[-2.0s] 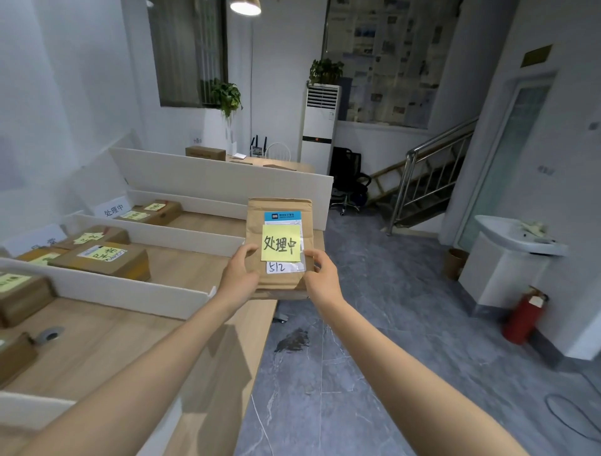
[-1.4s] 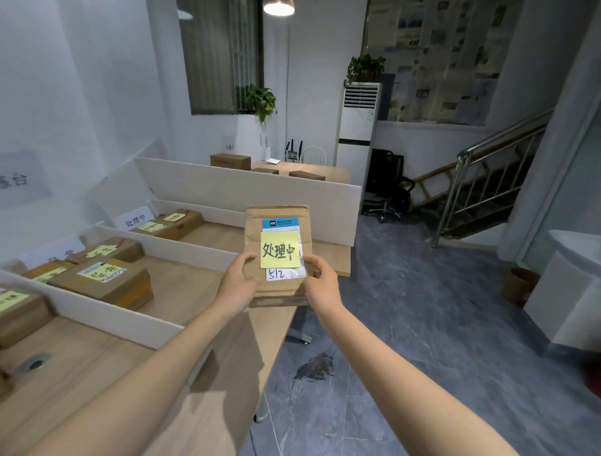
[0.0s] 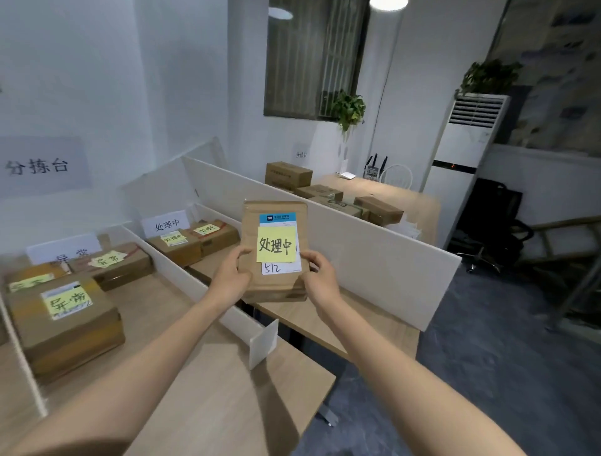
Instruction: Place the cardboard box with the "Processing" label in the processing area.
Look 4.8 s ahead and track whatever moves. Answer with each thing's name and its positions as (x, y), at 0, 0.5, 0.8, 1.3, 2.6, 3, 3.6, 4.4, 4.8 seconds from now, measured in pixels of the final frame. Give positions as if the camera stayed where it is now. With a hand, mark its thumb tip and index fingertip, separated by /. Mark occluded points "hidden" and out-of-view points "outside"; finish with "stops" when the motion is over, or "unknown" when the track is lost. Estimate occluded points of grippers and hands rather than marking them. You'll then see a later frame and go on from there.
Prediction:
cardboard box with "Processing" (处理中) note and blue-topped 512 label: (275, 249) (244, 236) (229, 229) (223, 230) (202, 258) (205, 257) (205, 257) hidden hidden
left hand: (247, 275)/(254, 249) (222, 260)/(224, 238) (210, 254)/(210, 235) (215, 246)/(212, 234) (204, 265)/(195, 259) (189, 248)/(184, 249) (122, 248)/(112, 249) unknown
right hand: (297, 268)/(295, 252) (263, 243)/(262, 236) (246, 237)/(244, 228) (238, 235)/(235, 229) (216, 256)/(210, 254) (213, 243)/(207, 240) (166, 236)/(158, 237) outside unknown

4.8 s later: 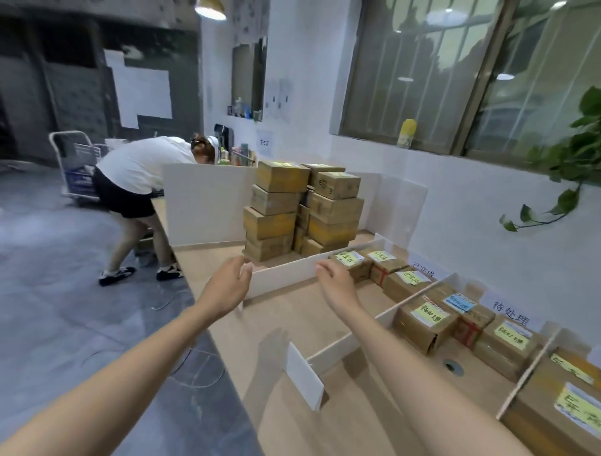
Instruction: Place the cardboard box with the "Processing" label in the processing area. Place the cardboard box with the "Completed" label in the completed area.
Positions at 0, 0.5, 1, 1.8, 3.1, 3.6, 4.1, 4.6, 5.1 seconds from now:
left hand: (247, 264)/(249, 263) (200, 226)/(201, 228) (193, 200)/(193, 205) (219, 173)/(221, 174) (249, 159)/(252, 160) (263, 155)/(270, 155) (264, 158)/(272, 160) (259, 154)/(266, 150) (263, 163)/(269, 155)
right hand: (318, 267)/(311, 264) (256, 227)/(251, 227) (241, 200)/(236, 198) (255, 177)/(254, 177) (279, 169)/(281, 168) (282, 163)/(288, 163) (276, 166)/(281, 165) (272, 164)/(277, 158) (276, 174)/(280, 164)

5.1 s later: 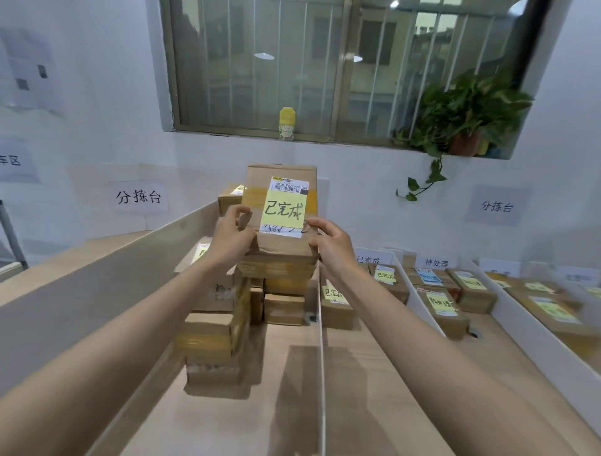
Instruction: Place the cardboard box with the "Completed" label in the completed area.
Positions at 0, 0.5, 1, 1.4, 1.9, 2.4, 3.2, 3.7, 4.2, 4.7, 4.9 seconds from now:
yellow-taped cardboard box with "Completed" (已完成) note: (279, 218) (374, 257) (411, 283) (408, 284) (396, 298) (397, 311) stops
left hand: (248, 230)/(252, 210) (355, 268)/(351, 246) (397, 289)/(396, 272) (393, 287)/(391, 273) (385, 298)/(382, 285) (392, 309)/(386, 299) (387, 312)/(386, 299) (388, 300)/(385, 297) (377, 279)/(374, 279) (365, 267)/(362, 265) (358, 265)/(354, 262)
right hand: (312, 244)/(304, 221) (422, 287)/(412, 263) (453, 309)/(447, 288) (441, 300)/(434, 285) (425, 308)/(419, 296) (424, 317)/(418, 308) (419, 315)/(412, 307) (419, 308)/(410, 301) (416, 285)/(409, 280) (405, 270)/(397, 267) (403, 267)/(394, 264)

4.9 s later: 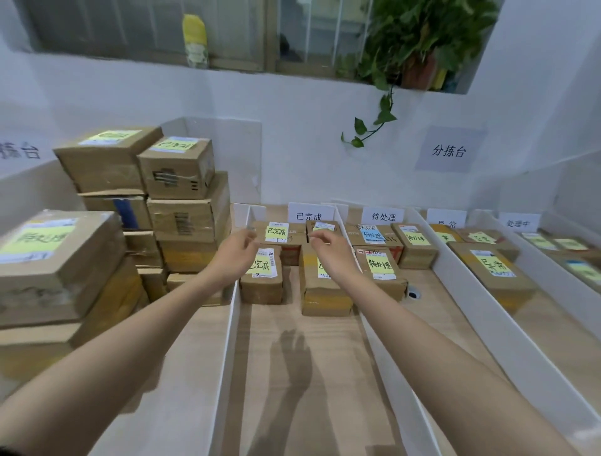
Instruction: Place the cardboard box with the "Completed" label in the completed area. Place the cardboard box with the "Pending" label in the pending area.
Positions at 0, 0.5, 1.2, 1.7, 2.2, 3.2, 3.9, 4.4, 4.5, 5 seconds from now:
cardboard box with "Pending" (待处理) note and black handwriting on its side: (54, 263) (54, 263) (54, 263) (88, 257) (106, 259) (136, 237) (280, 253) (428, 292) (462, 303) outside
left hand: (256, 239)/(256, 234) (193, 263)/(194, 246) outside outside outside outside/(3, 231) (173, 285)/(189, 250) (362, 349)/(393, 312) (409, 367)/(441, 328) outside
right hand: (314, 239)/(306, 235) (283, 259)/(272, 251) (91, 271)/(90, 261) (38, 258)/(46, 249) (56, 257)/(66, 243) (81, 271)/(87, 242) (250, 334)/(245, 293) (491, 446)/(475, 371) outside/(535, 395) outside

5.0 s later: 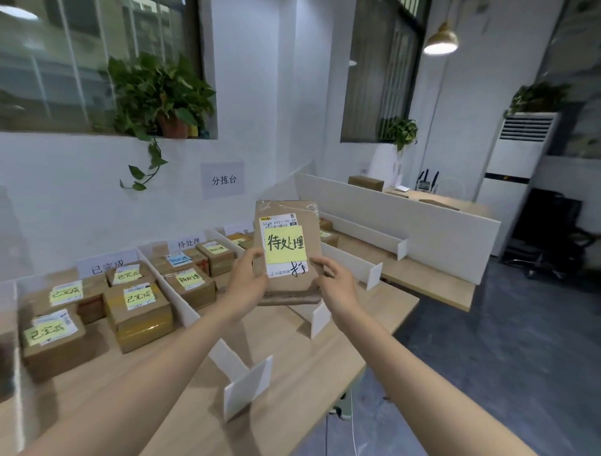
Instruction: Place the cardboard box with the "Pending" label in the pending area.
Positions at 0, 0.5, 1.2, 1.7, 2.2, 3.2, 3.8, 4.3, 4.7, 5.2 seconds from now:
cardboard box with "Pending" (待处理) note and black handwriting on its side: (287, 251) (307, 243) (273, 214) (243, 224) (240, 242) (233, 264) stops
left hand: (260, 273)/(264, 251) (285, 260)/(287, 242) (259, 228)/(257, 214) (231, 239)/(229, 225) (233, 253)/(227, 245) (228, 275)/(222, 269) (226, 271)/(219, 267) (212, 257)/(206, 259) (184, 244)/(176, 246) (110, 249)/(98, 249)
right hand: (322, 285)/(309, 259) (335, 269)/(325, 248) (297, 230)/(288, 215) (266, 238)/(256, 225) (260, 251)/(250, 243) (250, 269)/(241, 264) (248, 266)/(238, 262) (241, 249)/(234, 249) (217, 232)/(210, 232) (164, 230)/(152, 231)

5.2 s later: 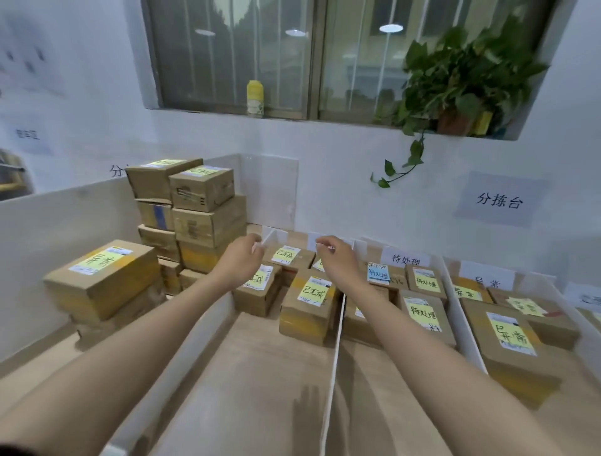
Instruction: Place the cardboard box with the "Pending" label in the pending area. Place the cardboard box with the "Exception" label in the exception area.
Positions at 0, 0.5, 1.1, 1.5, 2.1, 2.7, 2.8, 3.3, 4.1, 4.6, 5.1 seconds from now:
yellow-taped cardboard box with "Exception" (异常) note: (103, 279) (103, 279) (103, 279) (103, 279) (103, 279) (103, 279) (103, 279) (103, 279) (101, 275) (109, 276) (115, 271)
left hand: (259, 243)/(259, 237) (146, 235)/(152, 233) outside outside outside outside outside outside (62, 257)/(80, 250) (71, 261)/(89, 253) (73, 261)/(94, 250)
right hand: (321, 245)/(313, 240) (229, 226)/(220, 222) (73, 284)/(58, 285) outside outside outside outside (67, 235)/(68, 234) (108, 273)/(115, 264) (113, 279)/(119, 267) (113, 279)/(121, 266)

